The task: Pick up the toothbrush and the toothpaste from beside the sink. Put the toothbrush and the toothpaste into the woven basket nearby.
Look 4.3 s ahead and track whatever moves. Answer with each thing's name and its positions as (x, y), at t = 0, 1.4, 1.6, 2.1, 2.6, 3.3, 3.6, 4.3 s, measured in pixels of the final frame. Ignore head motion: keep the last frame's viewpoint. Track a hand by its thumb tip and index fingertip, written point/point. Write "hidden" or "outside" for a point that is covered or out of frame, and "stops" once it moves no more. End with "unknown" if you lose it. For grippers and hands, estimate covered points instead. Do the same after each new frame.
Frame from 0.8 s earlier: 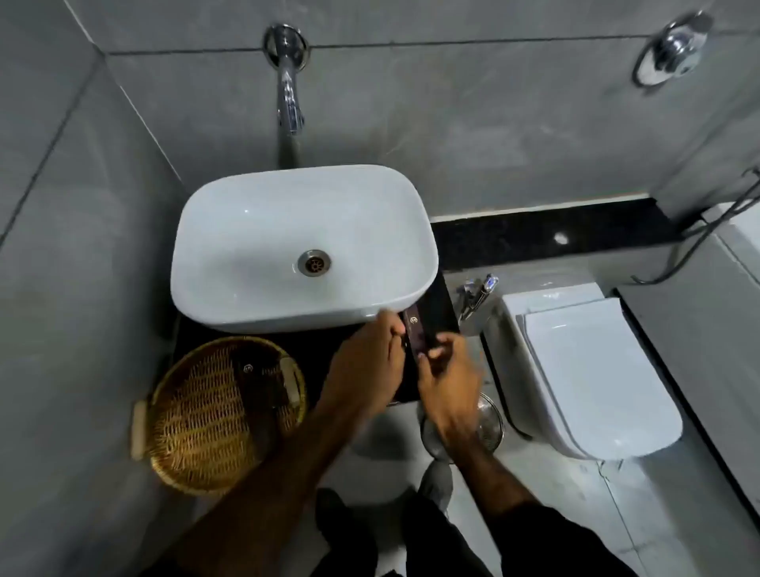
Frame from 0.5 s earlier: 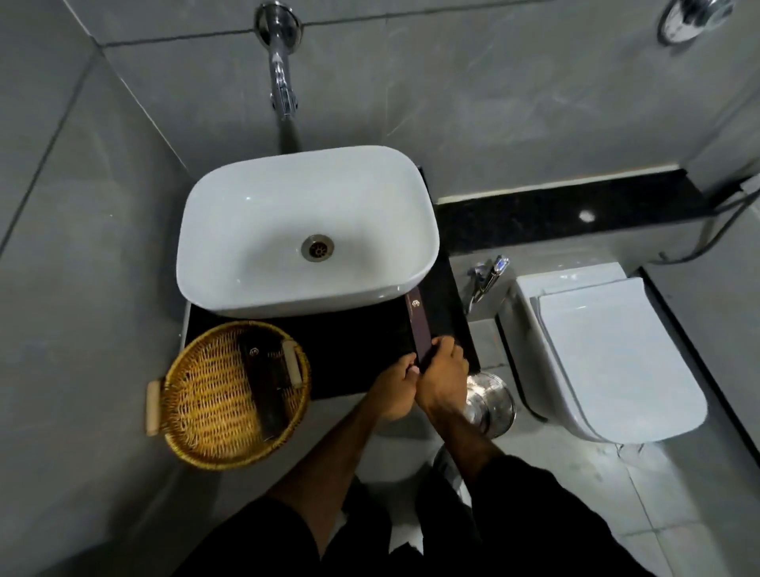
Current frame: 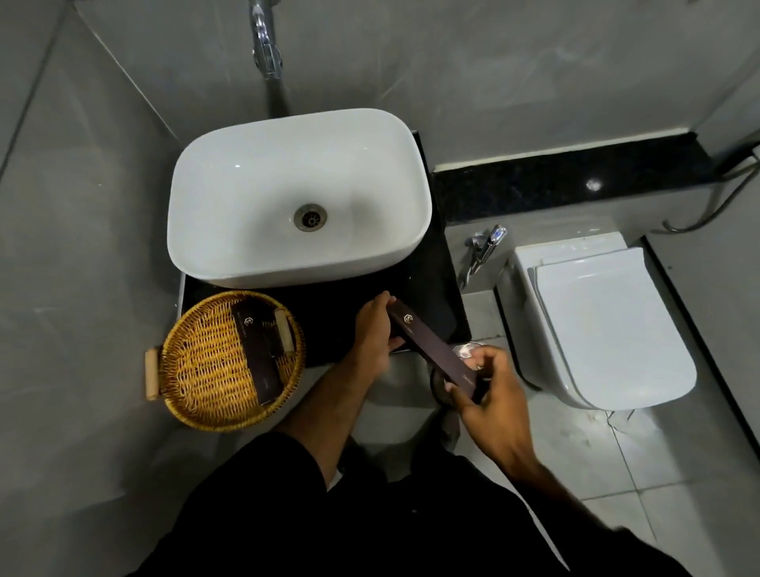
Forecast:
long dark brown carton: (433, 347) (482, 370) (529, 348) (485, 360) (436, 373) hidden hidden hidden
white toothbrush: hidden (397, 299) (383, 305) (388, 347) (375, 399) (263, 388) (227, 365) (223, 340)
small toothpaste tube with red cap: hidden (407, 302) (393, 305) (387, 324) (357, 329) (199, 375) (213, 363) (211, 354)
left hand: (390, 294)/(398, 300) (402, 299)/(404, 309) (391, 300)/(392, 308) (391, 296)/(386, 312) (370, 311)/(369, 315) (201, 348)/(185, 353) (213, 347)/(202, 350) (201, 354)/(196, 346)
right hand: (443, 388)/(464, 355) (418, 394)/(421, 363) (474, 359)/(486, 343) (464, 372)/(471, 366) (353, 340)/(337, 349) (243, 364)/(233, 372) (217, 336)/(226, 324) (232, 341)/(236, 335)

